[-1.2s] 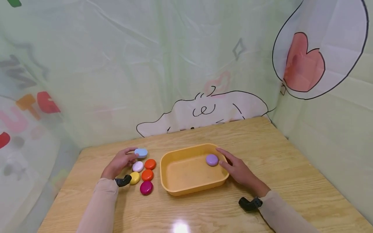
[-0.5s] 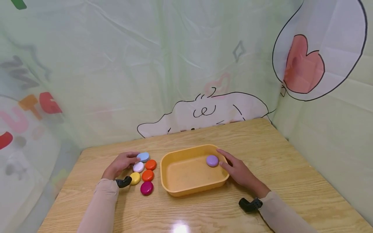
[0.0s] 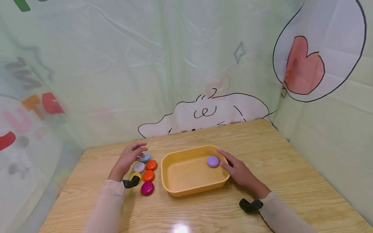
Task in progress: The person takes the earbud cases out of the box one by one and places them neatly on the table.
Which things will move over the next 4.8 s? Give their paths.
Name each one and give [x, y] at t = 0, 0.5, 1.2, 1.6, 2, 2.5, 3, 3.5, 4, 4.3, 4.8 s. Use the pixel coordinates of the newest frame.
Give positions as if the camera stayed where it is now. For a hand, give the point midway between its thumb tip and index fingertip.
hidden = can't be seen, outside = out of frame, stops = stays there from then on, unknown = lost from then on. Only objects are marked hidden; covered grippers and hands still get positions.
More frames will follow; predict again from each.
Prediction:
purple earbud case: [213, 161] [213, 161] [213, 161] [213, 161] [213, 161] [214, 164] [216, 166] [209, 164] [195, 159] [186, 157] [172, 161]
left hand: [155, 145] [183, 144] [201, 152] [213, 156] [218, 158] [220, 161] [224, 164] [219, 163] [206, 159] [198, 157] [183, 160]

